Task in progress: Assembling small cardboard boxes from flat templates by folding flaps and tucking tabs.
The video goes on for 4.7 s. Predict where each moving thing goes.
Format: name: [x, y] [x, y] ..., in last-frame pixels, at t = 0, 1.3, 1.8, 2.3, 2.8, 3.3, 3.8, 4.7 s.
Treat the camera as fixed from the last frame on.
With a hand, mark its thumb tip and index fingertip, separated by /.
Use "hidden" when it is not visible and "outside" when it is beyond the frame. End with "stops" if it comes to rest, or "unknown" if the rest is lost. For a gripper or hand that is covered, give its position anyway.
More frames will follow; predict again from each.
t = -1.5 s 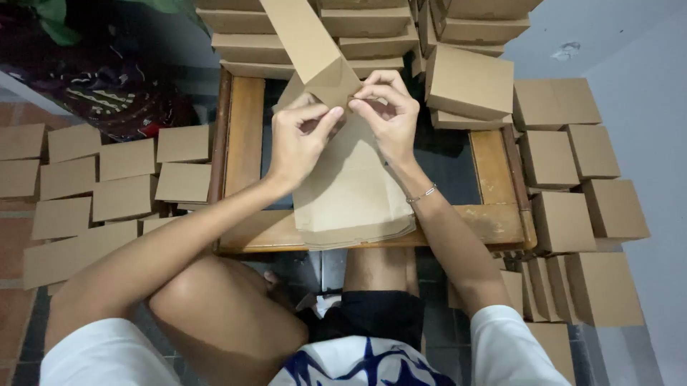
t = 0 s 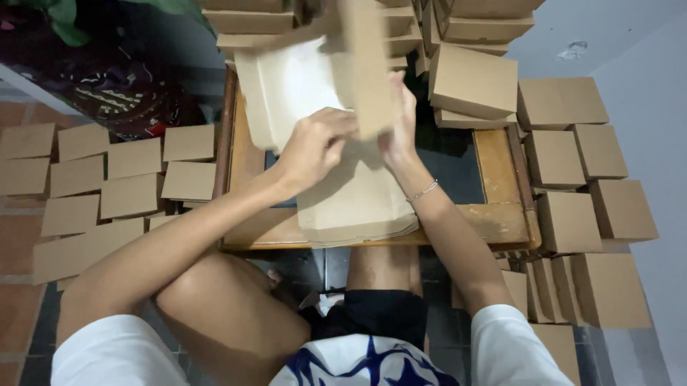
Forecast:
partly folded brown cardboard box: [327, 70] [308, 89] [284, 79] [287, 67] [291, 53] [300, 67] [311, 75] [327, 93]
left hand: [349, 131]/[368, 130] [326, 91]/[331, 130] [341, 117]/[339, 112] [327, 123]/[329, 122] [310, 131]/[311, 137] [327, 118]/[315, 136] [331, 107]/[323, 87] [338, 107]/[325, 82]
right hand: [399, 67]/[377, 88] [343, 100]/[349, 96] [348, 101]/[345, 97] [347, 102]/[341, 93] [344, 105]/[343, 100] [351, 98]/[350, 92] [357, 93]/[358, 84] [362, 88]/[365, 87]

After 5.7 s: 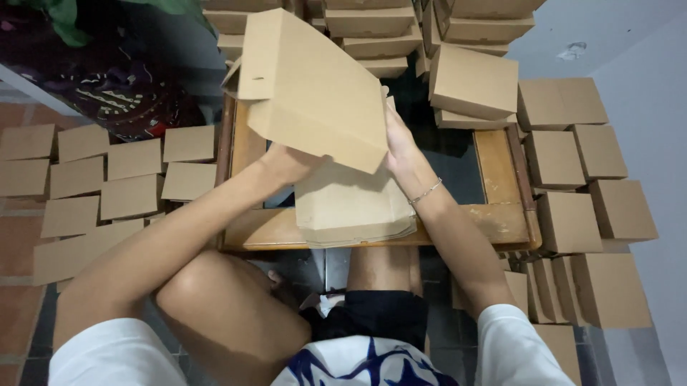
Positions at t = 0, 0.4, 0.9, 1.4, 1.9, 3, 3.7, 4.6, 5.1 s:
partly folded brown cardboard box: [313, 91] [315, 72] [291, 108] [286, 80] [299, 92] [313, 99] [312, 102] [313, 107] [312, 110]
left hand: [337, 130]/[341, 132] [332, 126]/[334, 132] [338, 130]/[340, 118] [328, 147]/[337, 127] [337, 127]/[333, 118] [337, 109]/[333, 100] [327, 105]/[331, 92] [322, 100]/[324, 95] [326, 100]/[329, 101]
right hand: [381, 90]/[364, 101] [388, 86]/[367, 94] [359, 98]/[354, 87] [351, 109]/[347, 104] [346, 106]/[359, 103] [347, 99]/[362, 98] [348, 96]/[355, 78] [342, 107]/[341, 92] [341, 112]/[336, 103]

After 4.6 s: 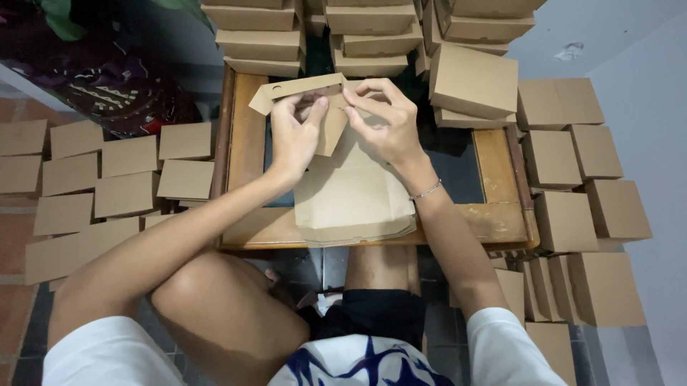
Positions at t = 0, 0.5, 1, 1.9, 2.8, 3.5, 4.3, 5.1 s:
partly folded brown cardboard box: [315, 104] [313, 107] [308, 104] [312, 105] [295, 79] [302, 79] [306, 109] [306, 113]
left hand: [323, 97]/[326, 93] [328, 98]/[330, 98] [332, 108]/[334, 98] [334, 111]/[341, 101] [337, 118]/[332, 121] [339, 132]/[330, 126] [342, 97]/[328, 101] [341, 101]/[336, 99]
right hand: [344, 105]/[343, 89] [343, 109]/[337, 100] [347, 98]/[350, 76] [355, 95]/[356, 82] [354, 138]/[365, 80] [354, 105]/[337, 98] [353, 105]/[348, 97] [349, 106]/[351, 94]

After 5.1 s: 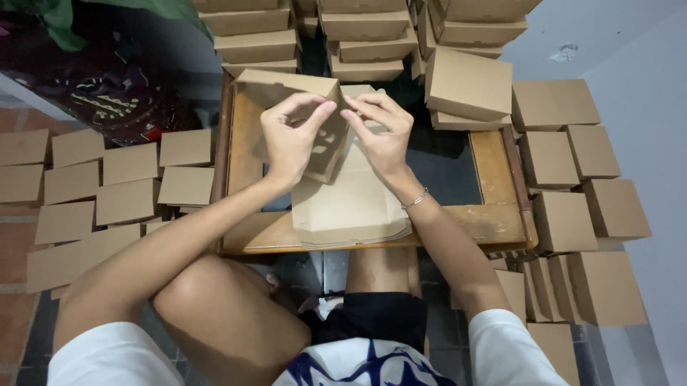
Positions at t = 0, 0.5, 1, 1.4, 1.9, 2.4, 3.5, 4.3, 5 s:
partly folded brown cardboard box: [301, 116] [297, 128] [292, 129] [291, 131] [292, 130] [295, 128] [291, 130] stops
left hand: [335, 103]/[330, 102] [337, 111]/[334, 103] [332, 112]/[329, 104] [333, 112]/[332, 106] [334, 114]/[333, 107] [333, 114]/[334, 110] [333, 115]/[331, 110] [330, 116]/[331, 106] [328, 125]/[329, 115]
right hand: [343, 109]/[345, 96] [341, 110]/[342, 98] [347, 106]/[346, 98] [346, 108]/[344, 99] [346, 107]/[345, 97] [343, 107]/[344, 100] [346, 109]/[346, 102] [344, 108]/[348, 102] [337, 117]/[340, 112]

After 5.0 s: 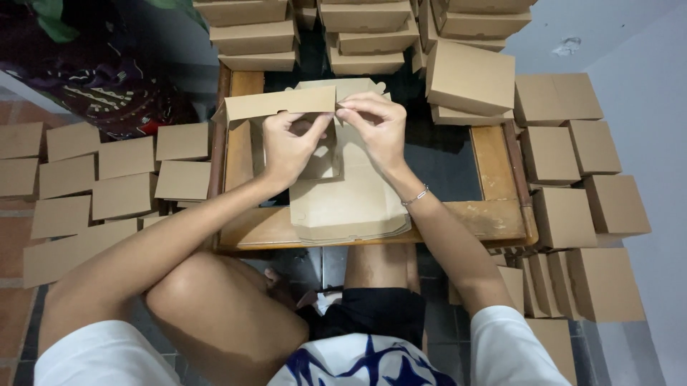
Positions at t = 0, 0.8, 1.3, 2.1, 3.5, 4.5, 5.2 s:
partly folded brown cardboard box: [290, 127] [292, 120] [310, 119] [325, 139] [335, 160] [297, 89] [344, 78]
left hand: [327, 118]/[328, 108] [336, 126]/[336, 110] [374, 157]/[359, 90] [254, 75]/[250, 31] [302, 93]/[323, 112] [343, 162]/[332, 151] [344, 153]/[317, 148]
right hand: [335, 110]/[339, 105] [337, 110]/[342, 108] [364, 90]/[364, 75] [353, 95]/[351, 98] [346, 107]/[343, 107] [346, 144]/[349, 165] [387, 90]/[383, 89]

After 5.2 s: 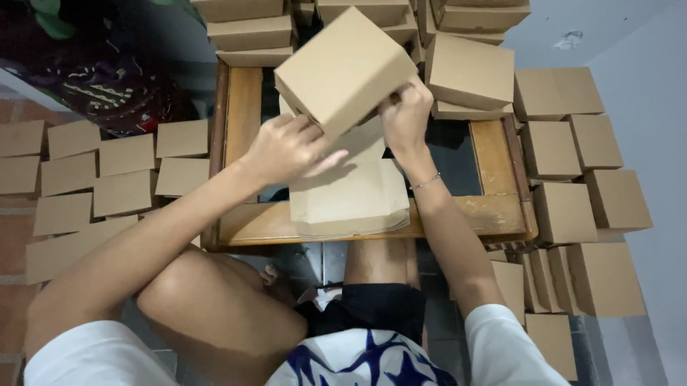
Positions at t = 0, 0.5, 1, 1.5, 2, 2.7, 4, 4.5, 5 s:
partly folded brown cardboard box: [343, 73] [293, 98] [306, 89] [310, 87] [313, 87] [304, 121] [295, 107] [293, 104] [289, 102]
left hand: [343, 149]/[316, 144] [334, 110]/[334, 93] [343, 120]/[343, 94] [346, 113]/[343, 99] [348, 93]/[357, 91] [343, 104]/[348, 101] [338, 102]/[345, 94] [330, 99]/[338, 93] [332, 103]/[338, 92]
right hand: [387, 85]/[383, 85] [337, 105]/[342, 90] [333, 109]/[348, 102] [340, 99]/[361, 89] [363, 80]/[365, 70] [354, 92]/[351, 85] [350, 90]/[348, 83] [345, 91]/[342, 82] [342, 88]/[339, 78]

